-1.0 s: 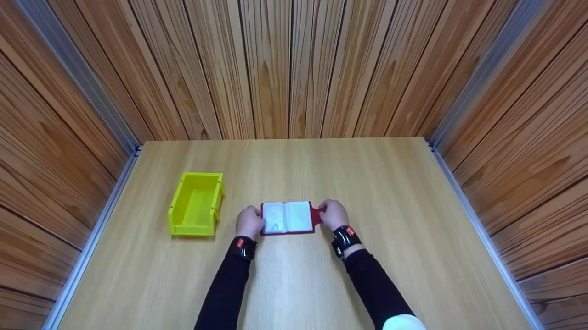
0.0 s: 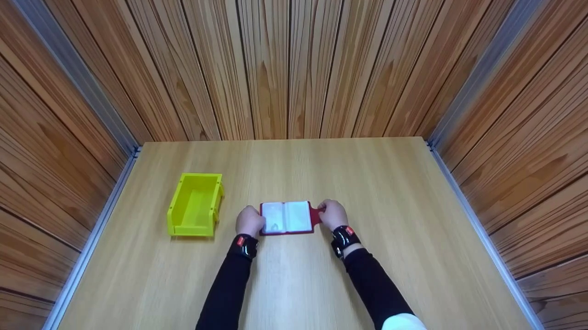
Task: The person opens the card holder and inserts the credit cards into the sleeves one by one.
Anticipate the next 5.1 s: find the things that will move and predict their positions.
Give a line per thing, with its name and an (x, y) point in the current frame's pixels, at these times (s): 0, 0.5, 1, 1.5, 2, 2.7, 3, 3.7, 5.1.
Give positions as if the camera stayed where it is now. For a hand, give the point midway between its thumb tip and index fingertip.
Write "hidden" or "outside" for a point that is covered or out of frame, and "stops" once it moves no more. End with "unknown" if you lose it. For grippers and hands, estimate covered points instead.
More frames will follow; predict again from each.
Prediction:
left hand: (264, 221) (267, 216) (279, 210) (294, 213) (299, 220) stops
right hand: (325, 213) (325, 213) (325, 213) (324, 213) (325, 212) (324, 212) (324, 212) (320, 212) (309, 212)

